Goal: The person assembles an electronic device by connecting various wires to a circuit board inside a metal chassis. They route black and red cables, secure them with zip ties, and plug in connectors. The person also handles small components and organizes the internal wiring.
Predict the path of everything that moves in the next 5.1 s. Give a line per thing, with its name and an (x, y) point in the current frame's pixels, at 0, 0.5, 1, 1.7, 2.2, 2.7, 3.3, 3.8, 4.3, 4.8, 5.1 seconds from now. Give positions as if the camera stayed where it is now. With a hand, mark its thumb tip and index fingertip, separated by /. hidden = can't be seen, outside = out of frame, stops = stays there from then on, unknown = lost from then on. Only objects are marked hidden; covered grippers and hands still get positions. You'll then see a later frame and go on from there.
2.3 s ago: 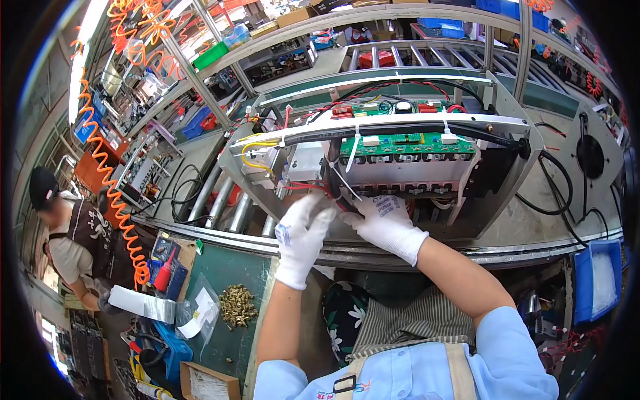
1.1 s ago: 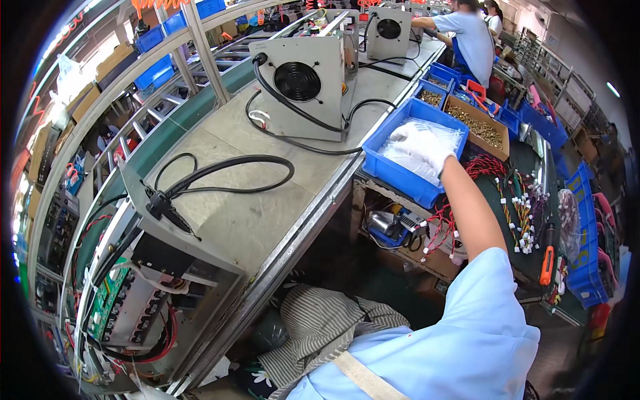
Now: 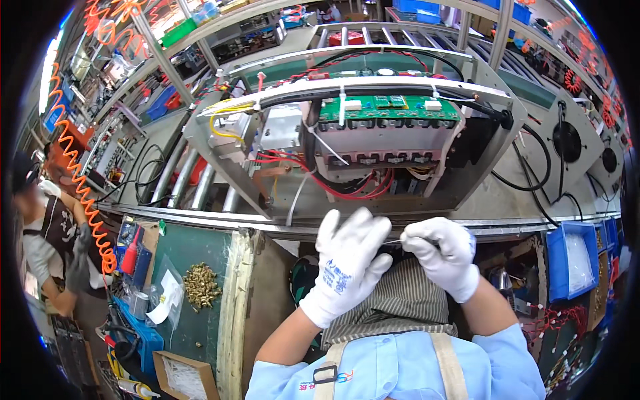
white zip tie: (394, 242) (368, 211) (331, 186) (324, 189) (338, 189) hidden hidden hidden hidden hidden hidden
red and black wire bundle: (335, 190) (335, 190) (322, 187) (316, 175) (318, 177) (314, 182) (311, 183) stops
left hand: (380, 255)/(388, 224) (340, 228)/(338, 215) (310, 180)/(310, 195) (316, 201)/(316, 189) (329, 198)/(329, 191) (306, 197)/(307, 193) (289, 195)/(292, 202) (288, 193)/(292, 200) (288, 194)/(290, 196) (287, 191)/(293, 192) (297, 192)/(294, 188)
right hand: (409, 240)/(410, 234) (415, 205)/(400, 201) (351, 191)/(343, 175) (334, 193)/(331, 179) (355, 194)/(350, 182) (337, 174)/(325, 178) (327, 171)/(317, 177) (323, 172)/(314, 180) (325, 172)/(314, 178) (330, 173)/(321, 183) (325, 172)/(318, 182)

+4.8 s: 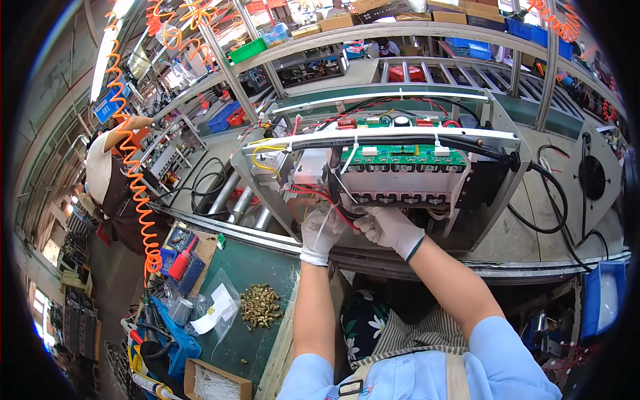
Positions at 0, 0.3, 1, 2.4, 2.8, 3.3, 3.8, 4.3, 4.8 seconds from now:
red and black wire bundle: (345, 217) (343, 215) (344, 217) (354, 210) (359, 208) (347, 208) (352, 196) (348, 199) (345, 203)
left hand: (322, 218)/(328, 219) (334, 219)/(331, 216) (318, 216)/(323, 220) (342, 209)/(345, 211) (341, 211)/(343, 208) (346, 227)/(348, 226) (355, 216)/(355, 211) (352, 218)/(352, 214) (353, 222)/(350, 213)
right hand: (363, 205)/(355, 213) (357, 204)/(350, 213) (358, 206)/(352, 211) (361, 202)/(356, 210) (372, 201)/(367, 200) (360, 217)/(358, 209) (374, 211)/(367, 204) (370, 215)/(365, 207) (362, 220)/(359, 214)

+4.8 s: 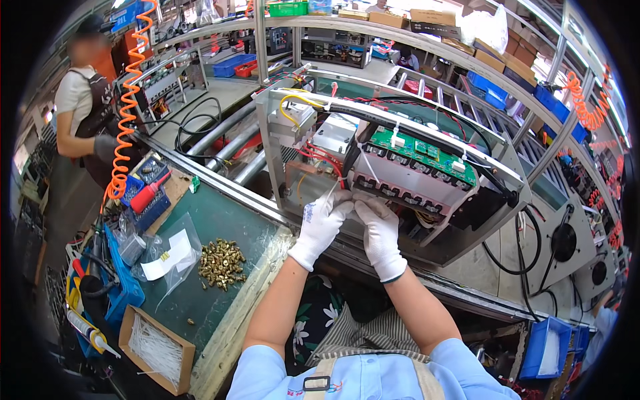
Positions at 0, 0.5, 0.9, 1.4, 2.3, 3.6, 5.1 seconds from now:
metal chassis with circuit board and tied wiring: (393, 172) (393, 172) (393, 172) (393, 172) (390, 171) (326, 122) (240, 101)
thick black power cord: (549, 263) (549, 263) (549, 263) (549, 263) (549, 263) (549, 263) (507, 209)
white zip tie: (350, 198) (343, 196) (341, 196) (342, 195) (327, 207) hidden hidden
red and black wire bundle: (344, 184) (351, 201) (348, 200) (349, 195) (228, 114) stops
left hand: (349, 204)/(348, 195) (334, 204)/(339, 191) (336, 210)/(347, 199) (338, 212)/(339, 207) (285, 185)/(276, 166) (421, 191)/(438, 161) (468, 190)/(465, 199)
right hand: (358, 205)/(356, 199) (351, 227)/(364, 202) (349, 213)/(357, 202) (358, 209)/(363, 202) (473, 237)/(493, 225) (397, 198)/(406, 178) (531, 279)/(537, 265)

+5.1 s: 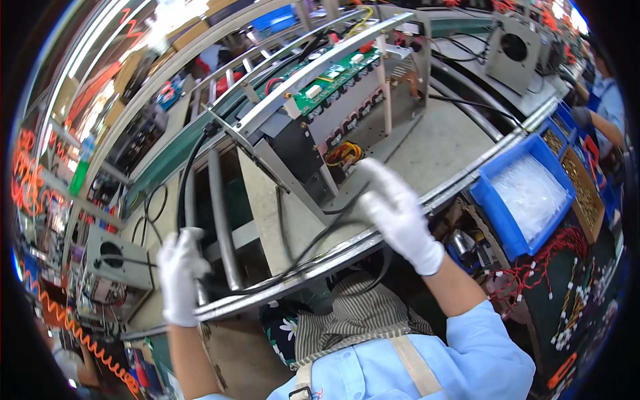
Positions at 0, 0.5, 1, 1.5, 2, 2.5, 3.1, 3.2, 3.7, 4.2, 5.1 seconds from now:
thick black power cord: (185, 240) (127, 345) (119, 359) (99, 317) (74, 287) (96, 329) (46, 242) (113, 134) (58, 170) hidden hidden
left hand: (187, 231)/(200, 230) (142, 304)/(137, 273) (150, 356)/(162, 341) (116, 360)/(118, 360) (139, 329)/(136, 324) (135, 289)/(120, 279) (80, 308)/(81, 297) (122, 290)/(129, 284) (157, 306)/(176, 313) unknown
right hand: (370, 196)/(370, 163) (268, 223)/(240, 180) (172, 338)/(132, 299) (125, 273)/(124, 258) (93, 220)/(95, 219) (143, 311)/(144, 289) (99, 81)/(116, 86) (126, 52)/(136, 65) (156, 41)/(160, 55) (89, 21)/(97, 39) (70, 325)/(72, 305)

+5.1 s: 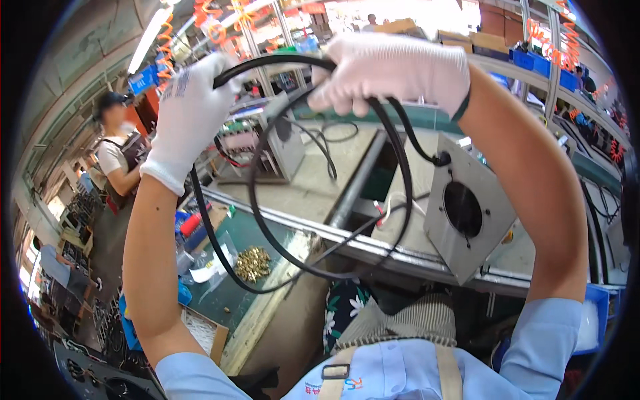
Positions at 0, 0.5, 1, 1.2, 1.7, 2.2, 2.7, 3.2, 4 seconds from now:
thick black power cord: (295, 65) (408, 67) (387, 130) (410, 169) (362, 198) (335, 226) (309, 251) (369, 184) (303, 121)
white zip tie: hidden hidden hidden hidden hidden hidden (609, 263) (358, 117) (261, 142)
left hand: (239, 74)/(224, 76) (275, 180)/(278, 186) (338, 101)/(318, 41) (347, 124)/(325, 52) (338, 148)/(343, 123) unknown
right hand: (324, 104)/(338, 101) (480, 45)/(477, 55) (312, 94)/(320, 100) (308, 113)/(324, 129) (364, 130)/(373, 95) (585, 301)/(587, 299) (617, 263)/(619, 255) (373, 90)/(392, 80) (286, 142)/(271, 111)

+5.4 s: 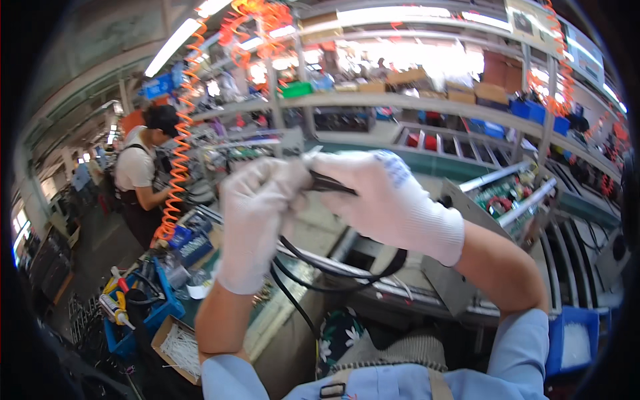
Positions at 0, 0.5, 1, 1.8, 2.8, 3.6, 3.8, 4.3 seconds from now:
metal chassis with circuit board and fan: (490, 220) (490, 220) (490, 220) (480, 224) (435, 225) (445, 212) stops
thick black power cord: (325, 184) (279, 161) (466, 136) (467, 179) (467, 179) hidden hidden hidden
thin black fan cable: (449, 309) (449, 309) (449, 309) (449, 309) (449, 309) (372, 204) (366, 200) (374, 193)
white zip tie: (312, 155) (300, 173) hidden hidden hidden hidden hidden hidden
left hand: (293, 168)/(298, 176) (284, 171)/(299, 145) (380, 210)/(380, 198) (446, 273)/(437, 225) (378, 305)/(378, 299) (371, 209)/(376, 216) (362, 208)/(368, 216) (383, 195)/(387, 200)
right hand: (325, 191)/(315, 171) (323, 192)/(323, 178) (465, 73)/(470, 72) (543, 217)/(545, 220) (517, 247)/(529, 238) (445, 175)/(444, 157) (404, 170)/(404, 169) (398, 169)/(394, 171)

